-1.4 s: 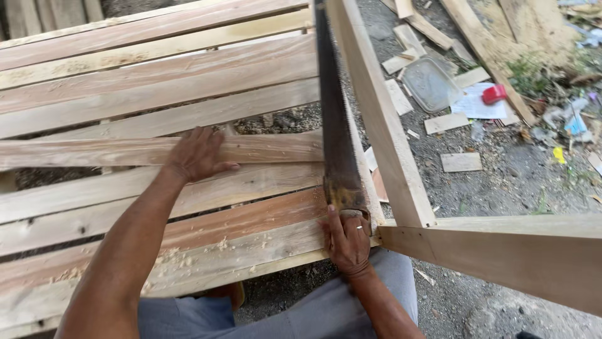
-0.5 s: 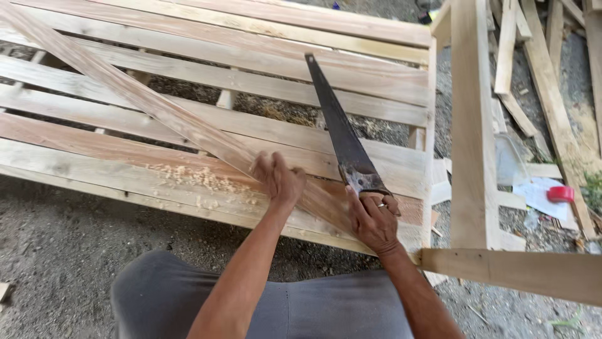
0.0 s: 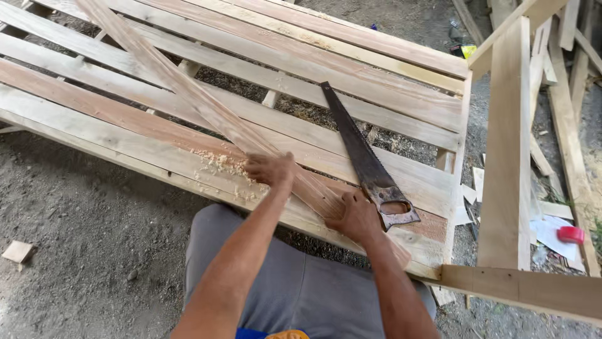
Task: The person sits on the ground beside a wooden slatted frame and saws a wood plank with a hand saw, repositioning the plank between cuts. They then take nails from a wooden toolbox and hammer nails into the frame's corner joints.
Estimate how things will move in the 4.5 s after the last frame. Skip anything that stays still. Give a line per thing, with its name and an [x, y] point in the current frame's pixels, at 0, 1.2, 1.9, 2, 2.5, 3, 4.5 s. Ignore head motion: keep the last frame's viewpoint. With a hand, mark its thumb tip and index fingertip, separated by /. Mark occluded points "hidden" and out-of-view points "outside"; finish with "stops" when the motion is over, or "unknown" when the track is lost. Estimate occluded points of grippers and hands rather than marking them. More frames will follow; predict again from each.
long reddish wood plank: [193, 94] [115, 150] [91, 261] [108, 268] [146, 169] [185, 142] [237, 115]
left hand: [292, 153]/[245, 155] [130, 159]/[80, 163] outside outside [134, 196]/[109, 178] [133, 196]/[122, 164] [279, 144]/[292, 121]
right hand: [323, 226]/[343, 202] [149, 209]/[142, 188] [75, 234]/[42, 235] [129, 223]/[101, 222] [153, 159]/[121, 148] [231, 117]/[210, 92] [307, 154]/[325, 132]

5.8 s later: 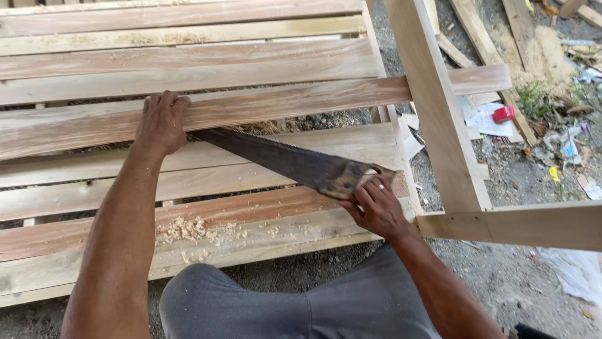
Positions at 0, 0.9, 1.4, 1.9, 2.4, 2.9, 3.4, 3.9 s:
hand saw: [296, 165] [297, 81] [279, 77] stops
long reddish wood plank: [202, 112] [184, 130] [164, 131] [154, 128] stops
pale wood plank: [202, 153] [202, 153] [202, 153] [151, 161] [152, 161] [168, 185] [156, 186] [87, 195]
left hand: [173, 129]/[186, 103] [230, 128]/[246, 106] [232, 143]/[213, 130] [233, 147]/[214, 143] [231, 134]/[217, 151] [233, 151]/[224, 163] [236, 155]/[222, 146] [253, 137]/[226, 105]
right hand: [343, 203]/[358, 200] [312, 119]/[329, 119] [297, 128]/[316, 105] [290, 150]/[302, 136] [297, 129]/[314, 144] [302, 145]/[313, 145] [305, 132]/[316, 128] [301, 116]/[317, 93]

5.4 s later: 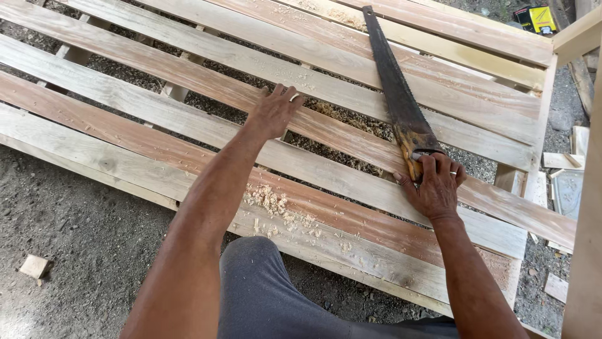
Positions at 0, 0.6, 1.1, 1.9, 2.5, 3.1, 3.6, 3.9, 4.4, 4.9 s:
hand saw: [403, 108] [401, 108] [368, 96] [539, 169] [577, 251] [592, 297] [574, 298] outside outside outside
long reddish wood plank: [221, 88] [226, 97] [260, 112] [346, 149] [364, 144] [378, 150] [388, 155] [399, 147] [412, 188] [409, 195]
left hand: [277, 118]/[303, 92] [266, 122]/[283, 99] [347, 160]/[349, 127] [452, 210]/[454, 175] [479, 181]/[477, 170] [533, 186]/[505, 183] [541, 185]/[501, 190] [558, 179]/[521, 191] [555, 218]/[508, 224] [543, 224]/[506, 231]
right hand: [397, 178]/[420, 160] [396, 180]/[412, 163] [362, 156]/[371, 148] [481, 220]/[496, 223] [506, 292]/[506, 296] [526, 338]/outside outside outside outside outside

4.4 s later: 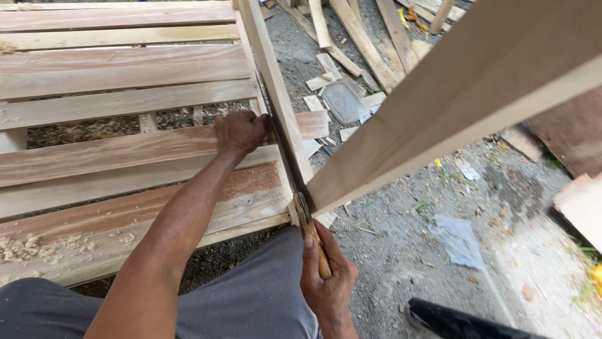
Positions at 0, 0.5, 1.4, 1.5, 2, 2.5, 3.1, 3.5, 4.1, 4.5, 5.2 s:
hand saw: [290, 169] [286, 167] [284, 165] [284, 163] [279, 166] [283, 175] [230, 166] [228, 161] [232, 171] [231, 199] [226, 172]
long reddish wood plank: [141, 149] [144, 156] [123, 159] [125, 153] [132, 156] [127, 171] [86, 162] [114, 160] [120, 155] [125, 154] [103, 160]
left hand: [269, 111]/[255, 135] [270, 121]/[256, 141] [238, 154]/[248, 134] [239, 144]/[246, 130] [235, 156]/[249, 133] [234, 165]/[244, 144] [203, 159]/[212, 128] [221, 132]/[211, 140] [225, 127]/[207, 140] stops
right hand: [309, 233]/[316, 217] [299, 236]/[303, 219] [292, 222]/[300, 210] [295, 228]/[304, 214] [285, 217]/[293, 202] [296, 236]/[306, 220] [242, 230]/[252, 214] [242, 231]/[253, 215] [239, 244]/[254, 223] [243, 266]/[255, 242] [236, 244]/[249, 225]

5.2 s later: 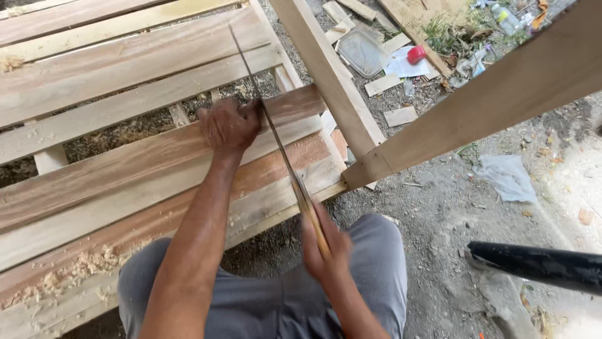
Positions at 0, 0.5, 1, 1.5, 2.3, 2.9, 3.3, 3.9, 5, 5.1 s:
hand saw: [280, 146] [297, 186] [280, 145] [266, 113] [280, 137] [292, 172] [323, 122] [270, 107] [191, 235] [191, 235]
long reddish wood plank: [150, 158] [151, 161] [142, 161] [142, 164] [148, 165] [138, 168] [124, 166] [118, 164] [40, 189] [40, 189]
pale wood plank: [150, 193] [150, 193] [150, 193] [150, 193] [150, 193] [150, 193] [150, 193] [150, 193] [41, 227] [42, 224]
left hand: [256, 98]/[240, 120] [248, 96]/[242, 118] [242, 90]/[239, 109] [250, 101]/[246, 122] [252, 99]/[251, 121] [250, 96]/[245, 112] [260, 131]/[239, 94] [251, 98]/[236, 70] [140, 213]/[121, 211] [134, 210]/[101, 190]
right hand: [307, 216]/[314, 195] [321, 242]/[328, 217] [302, 203]/[309, 181] [294, 196]/[301, 176] [308, 212]/[314, 193] [321, 241]/[325, 218] [345, 221]/[356, 199] [294, 187]/[299, 164] [225, 178]/[218, 143] [225, 177]/[218, 142]

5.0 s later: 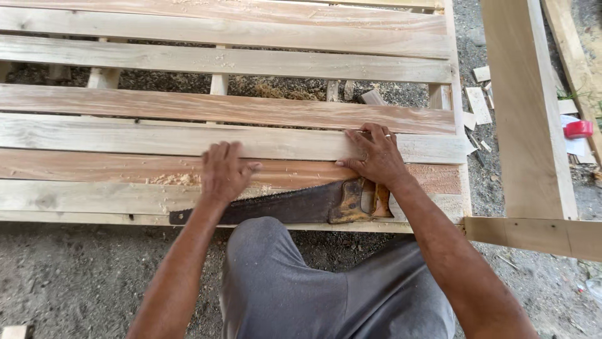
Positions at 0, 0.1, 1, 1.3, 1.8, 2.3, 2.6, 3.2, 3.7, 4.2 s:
long reddish wood plank: [207, 107] [207, 107] [207, 107] [207, 107] [207, 107] [256, 113] [229, 108] [217, 106] [208, 107] [194, 105]
pale wood plank: [207, 140] [212, 140] [195, 110] [197, 102] [244, 92] [210, 84] stops
left hand: [260, 162]/[243, 152] [260, 158]/[241, 128] [261, 129]/[253, 94] [259, 122]/[253, 88] [232, 83]/[209, 68] [228, 108]/[207, 107] [221, 99]/[180, 95] [224, 101]/[187, 94] [205, 102]/[162, 94] [202, 96]/[159, 91]
right hand: [341, 167]/[348, 133] [342, 166]/[350, 132] [340, 130]/[356, 98] [340, 128]/[357, 95] [335, 109]/[376, 76] [344, 117]/[362, 120] [348, 119]/[368, 105] [350, 119]/[365, 107] [357, 118]/[366, 106] [331, 110]/[339, 110]

